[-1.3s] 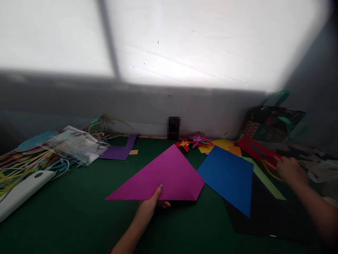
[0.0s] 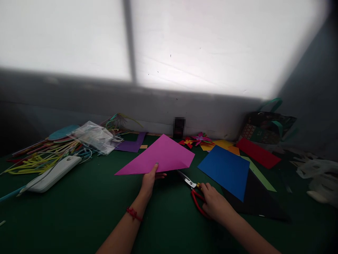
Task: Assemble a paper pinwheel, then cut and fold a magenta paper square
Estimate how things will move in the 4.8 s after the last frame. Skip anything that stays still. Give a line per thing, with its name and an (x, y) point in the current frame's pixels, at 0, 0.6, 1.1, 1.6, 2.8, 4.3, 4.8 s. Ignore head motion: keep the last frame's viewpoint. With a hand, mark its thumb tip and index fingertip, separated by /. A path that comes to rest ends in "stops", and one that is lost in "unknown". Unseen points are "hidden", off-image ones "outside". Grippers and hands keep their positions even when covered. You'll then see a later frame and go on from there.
folded magenta paper sheet: (157, 157) (171, 173) (171, 174) (173, 173) (171, 143) (171, 125) (173, 129)
red and yellow handled scissors: (194, 186) (209, 166) (207, 171) (201, 170) (209, 169) (193, 179) (212, 176)
left hand: (160, 163)/(160, 166) (163, 168)/(162, 165) (165, 168)/(165, 163) (169, 169)/(168, 169) (175, 159)/(173, 161) (180, 141)/(178, 142) (184, 150)/(181, 149)
right hand: (208, 203)/(199, 186) (205, 166)/(203, 168) (202, 174)/(204, 169) (197, 178)/(202, 165) (203, 169)/(204, 167) (189, 178)/(188, 176) (208, 174)/(203, 174)

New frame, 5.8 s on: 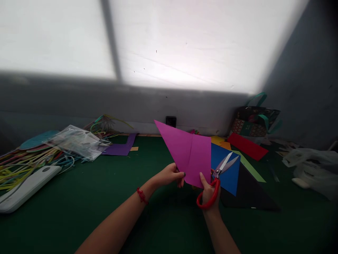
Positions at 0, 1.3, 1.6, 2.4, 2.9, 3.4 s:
folded magenta paper sheet: (180, 147) (150, 121) (153, 123) (164, 127) stops
red and yellow handled scissors: (216, 175) (183, 179) stops
left hand: (188, 175)/(186, 178) (164, 141)/(163, 143) (168, 144)/(167, 146) (176, 151)/(175, 153) stops
right hand: (203, 172)/(210, 166) (179, 177)/(177, 177) (176, 178)/(175, 180) (180, 177)/(177, 178) (179, 178)/(177, 183) (179, 180)/(177, 185)

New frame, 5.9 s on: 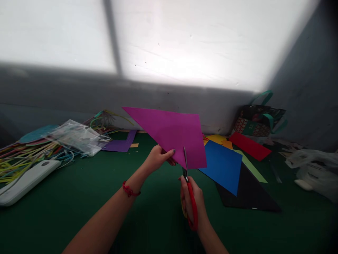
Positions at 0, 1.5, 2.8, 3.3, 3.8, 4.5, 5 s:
folded magenta paper sheet: (167, 130) (168, 136) (168, 138) (168, 139) (147, 127) (161, 131) (175, 143)
red and yellow handled scissors: hidden hidden (189, 181) (189, 181) (185, 180) (189, 176) (196, 176)
left hand: (176, 151)/(175, 154) (172, 152)/(173, 152) (172, 153)/(172, 154) (172, 154)/(172, 156) (159, 139)/(160, 143) (168, 144)/(167, 146) (179, 157)/(178, 158)

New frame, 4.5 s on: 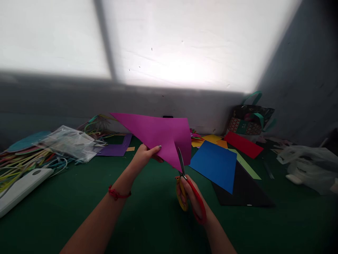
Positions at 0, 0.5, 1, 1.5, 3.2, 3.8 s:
folded magenta paper sheet: (156, 134) (169, 145) (169, 148) (170, 148) (172, 150) (172, 151)
red and yellow handled scissors: (184, 177) (191, 177) (191, 177) (191, 177) (193, 185) (193, 178)
left hand: (162, 146)/(162, 148) (174, 159)/(173, 160) (176, 165)/(176, 167) (175, 164)/(176, 166) (168, 150)/(169, 159) (171, 157)/(169, 161)
right hand: (182, 176)/(180, 188) (188, 177)/(185, 185) (186, 177)/(183, 184) stops

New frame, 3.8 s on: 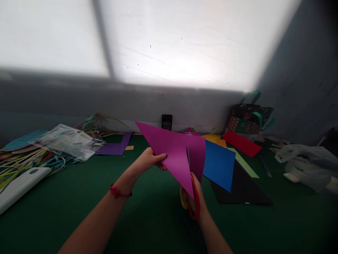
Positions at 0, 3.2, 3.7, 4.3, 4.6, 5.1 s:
folded magenta paper sheet: (170, 150) (177, 161) (159, 155) (152, 160) (156, 161) (160, 164)
red and yellow handled scissors: hidden hidden (188, 168) (199, 173) (215, 184) (215, 184)
magenta rectangular paper offcut: (198, 157) (201, 176) (185, 172) (185, 172) (184, 167) (189, 172)
left hand: (169, 155)/(168, 160) (174, 166)/(175, 164) (155, 159)/(155, 161) (152, 163)/(153, 166) (154, 164)/(155, 167) (161, 167)/(162, 167)
right hand: (184, 176)/(181, 180) (192, 172)/(188, 181) (188, 173)/(191, 168) (194, 171)/(200, 166) (187, 181)/(190, 165) (193, 182)/(191, 166)

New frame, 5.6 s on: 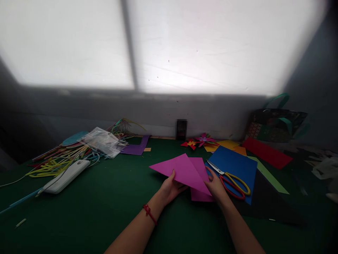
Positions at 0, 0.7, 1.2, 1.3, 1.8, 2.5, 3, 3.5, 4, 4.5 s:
folded magenta paper sheet: (181, 171) (173, 163) (188, 161) (187, 161) (177, 166) (170, 164) (179, 165) (176, 164) (177, 169) (181, 174)
red and yellow handled scissors: (227, 179) (227, 179) (227, 179) (227, 179) (227, 179) (227, 179) (227, 179) (227, 179) (219, 175) (223, 169)
magenta rectangular paper offcut: (200, 179) (221, 177) (221, 177) (221, 177) (221, 177) (219, 178) (224, 167) (228, 165) (263, 174) (263, 174)
left hand: (175, 169)/(183, 172) (170, 166)/(177, 166) (165, 162)/(169, 162) (164, 162)/(168, 163) (183, 171)/(186, 184) (169, 167)/(170, 168) (174, 168)/(175, 168) (171, 167)/(175, 169) (173, 170)/(177, 172) (177, 172)/(183, 184)
right hand: (200, 176)/(207, 164) (190, 175)/(180, 184) (199, 169)/(196, 184) (203, 168)/(198, 180) (197, 171)/(192, 185) (223, 171)/(225, 171) (224, 168)/(226, 166) (226, 167)/(236, 161) (225, 181)/(230, 173) (221, 169)/(226, 165)

